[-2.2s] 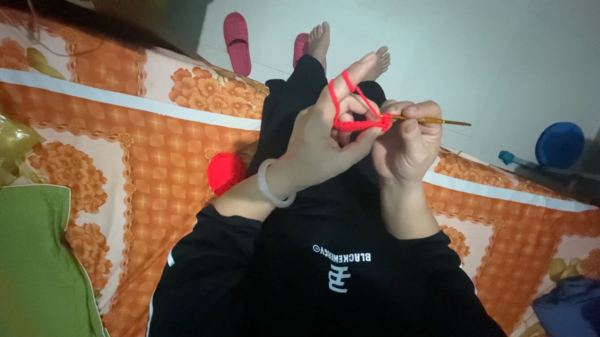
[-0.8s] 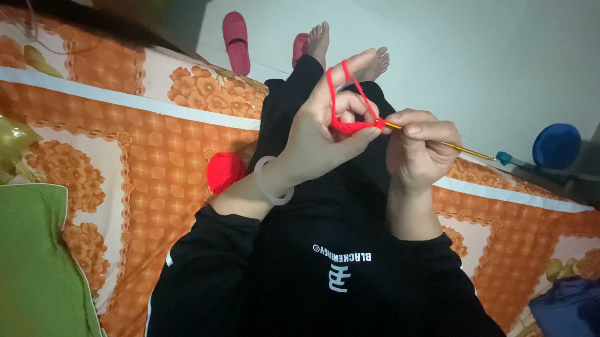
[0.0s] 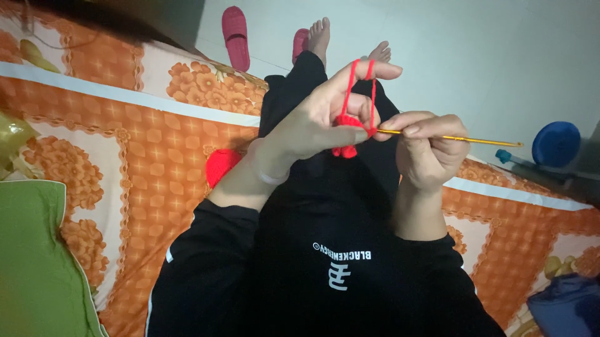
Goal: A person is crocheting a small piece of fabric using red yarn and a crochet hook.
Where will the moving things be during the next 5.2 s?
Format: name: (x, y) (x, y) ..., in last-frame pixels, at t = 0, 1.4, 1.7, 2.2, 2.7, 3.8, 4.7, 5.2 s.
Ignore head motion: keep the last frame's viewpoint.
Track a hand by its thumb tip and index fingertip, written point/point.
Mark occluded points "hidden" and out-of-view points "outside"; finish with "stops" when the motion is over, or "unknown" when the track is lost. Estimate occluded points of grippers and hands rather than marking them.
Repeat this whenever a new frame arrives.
gold crochet hook: (447, 137) (445, 115) (450, 119) (457, 132) (450, 158) (403, 151) (454, 130) (421, 124)
red crocheted piece: (351, 131) (369, 118) (367, 120) (363, 120) (359, 118) (379, 108) (364, 117) (375, 121)
left hand: (374, 132)/(396, 74) (377, 121)/(380, 72) (373, 119)/(377, 76) (370, 116)/(371, 78) (367, 118)/(369, 84) (375, 111)/(359, 62) (368, 111)/(374, 71) (374, 122)/(377, 80)
right hand: (410, 134)/(409, 130) (421, 119)/(422, 114) (423, 121)/(424, 116) (416, 124)/(419, 124) (404, 128)/(405, 132) (395, 140)/(390, 122) (418, 120)/(415, 118) (397, 122)/(398, 117)

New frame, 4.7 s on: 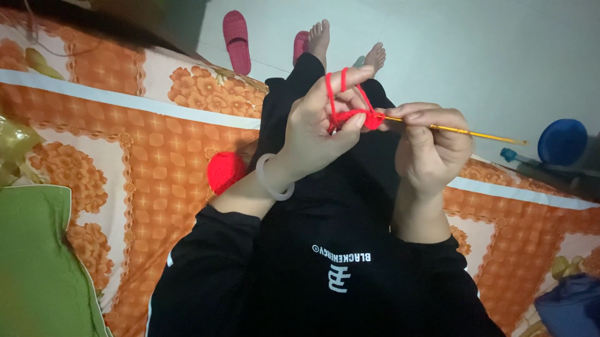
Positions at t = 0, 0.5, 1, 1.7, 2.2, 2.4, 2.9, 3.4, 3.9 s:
gold crochet hook: (451, 129) (418, 124) (420, 118) (465, 121) (453, 102) (451, 101) (452, 97) (378, 70) (353, 52)
red crocheted piece: (360, 118) (372, 122) (368, 121) (407, 139) (393, 117) (393, 116) (393, 110) (314, 92) (290, 85)
left hand: (364, 112)/(369, 72) (371, 123)/(373, 81) (369, 124)/(369, 84) outside unknown
right hand: (414, 120)/(412, 118) (394, 122)/(395, 117) (395, 119)/(397, 116) (443, 127)/(440, 125) (437, 109)/(434, 101) (433, 107)/(430, 99) (432, 102)/(431, 94) (348, 86)/(345, 76) (325, 75)/(321, 63)

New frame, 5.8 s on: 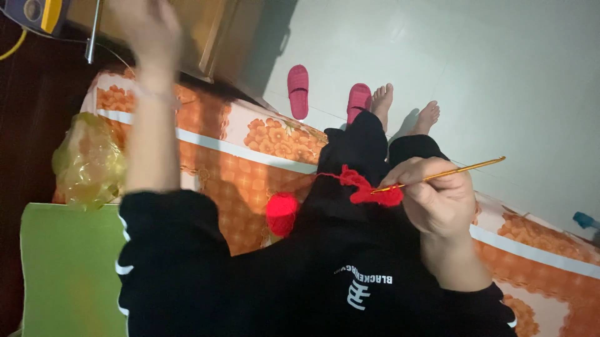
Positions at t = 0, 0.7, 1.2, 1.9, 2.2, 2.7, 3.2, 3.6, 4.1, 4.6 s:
gold crochet hook: (438, 175) (499, 147) (536, 157) (485, 195) (508, 193) (525, 178) (520, 201) (528, 190) (523, 178) (503, 221)
red crocheted piece: (375, 194) (416, 166) (465, 193) (418, 236) (437, 237) (462, 216) (433, 216) (445, 208) (446, 199) (426, 197)
left hand: outside (390, 193)/(378, 137) (377, 161)/(372, 161) (379, 144)/(373, 109) (408, 185)/(428, 164) (369, 219)/(398, 225) (413, 203)/(420, 183) (403, 204)/(393, 227) (373, 189)/(402, 188) (431, 208)/(403, 133)
right hand: (410, 184)/(403, 180) (467, 155)/(461, 149) (512, 168)/(509, 168) (458, 213)/(453, 214) (484, 212)/(481, 214) (506, 198)/(502, 196) (471, 205)/(464, 206) (490, 196)/(486, 197) (496, 189)/(494, 185) (465, 212)/(460, 206)

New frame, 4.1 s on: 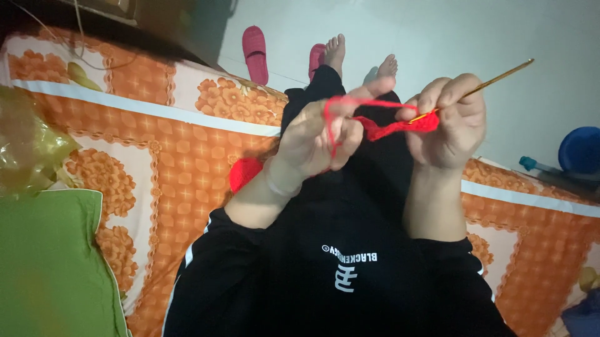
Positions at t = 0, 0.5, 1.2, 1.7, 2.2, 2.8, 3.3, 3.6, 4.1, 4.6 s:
gold crochet hook: (472, 91) (453, 133) (425, 135) (423, 147) (430, 151) (427, 146) (419, 156) (414, 151) (426, 136) (445, 145)
red crocheted piece: (400, 126) (378, 121) (373, 122) (371, 120) (376, 128) (370, 126) (364, 122) (365, 117) (377, 115) (370, 120)
left hand: (321, 115)/(350, 107) (383, 131)/(350, 54) (379, 126)/(348, 55) (384, 127)/(353, 52) (389, 133)/(362, 76) (382, 132)/(354, 64) (381, 126)/(356, 66) (380, 118)/(377, 102) (383, 116)/(345, 51) (380, 121)/(348, 51)
right hand: (446, 107)/(444, 104) (417, 129)/(412, 126) (405, 131)/(402, 126) (397, 128)/(398, 128) (406, 133)/(407, 131) (398, 134)/(404, 131) (394, 136)/(399, 134) (390, 122)/(396, 124) (401, 124)/(411, 120) (417, 134)/(421, 131)

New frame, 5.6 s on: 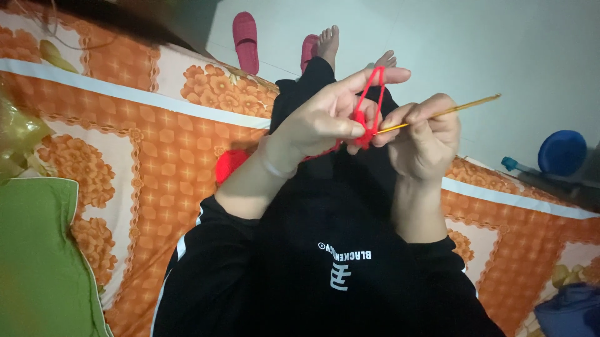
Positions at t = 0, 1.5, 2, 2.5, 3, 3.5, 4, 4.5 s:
gold crochet hook: (437, 114) (442, 119) (454, 124) (454, 126) (450, 119) (449, 121) (449, 119) (459, 130)
red crocheted piece: (362, 131) (380, 125) (377, 125) (374, 124) (373, 120) stops
left hand: (361, 132)/(406, 73) (384, 126)/(376, 58) (375, 122)/(370, 65) (373, 126)/(361, 58) (369, 117)/(364, 66) (369, 116)/(365, 70) (367, 116)/(364, 77) (368, 116)/(361, 78)
right hand: (417, 116)/(413, 118) (427, 120)/(424, 117) (431, 121)/(430, 120) (432, 121)/(431, 120) (431, 120)/(428, 117) (429, 121)/(426, 118) (430, 119)/(426, 117) (430, 126)/(427, 121)

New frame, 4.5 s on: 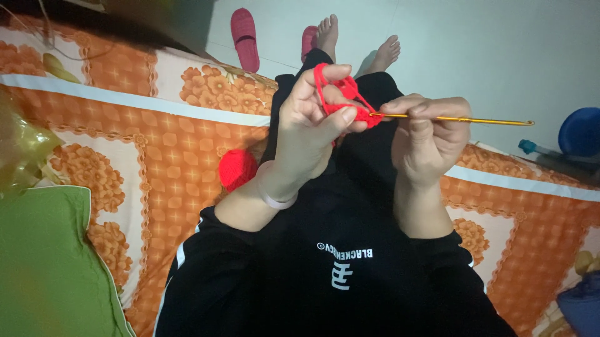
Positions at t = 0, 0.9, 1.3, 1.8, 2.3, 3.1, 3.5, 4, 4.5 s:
gold crochet hook: (451, 119) (445, 153) (429, 163) (406, 157) (397, 142) (444, 127) (430, 114) (421, 117) (421, 125)
red crocheted piece: (358, 112) (351, 113) (351, 113) (362, 108) (364, 103) (352, 110) (356, 112) (369, 117) (361, 120)
left hand: (354, 110)/(345, 70) (361, 118)/(345, 81) (361, 118)/(351, 81) (355, 114)/(345, 69) (361, 111)/(334, 56) (351, 107)/(329, 59) (360, 106)/(338, 55) (370, 117)/(351, 53) (377, 127)/(354, 57)
right hand: (420, 116)/(418, 111) (401, 123)/(401, 127) (401, 135)/(389, 128) (393, 138)/(390, 137) (384, 120)/(388, 118) (410, 116)/(407, 114) (409, 116)/(402, 112) (406, 119)/(405, 113) (391, 123)/(400, 118)

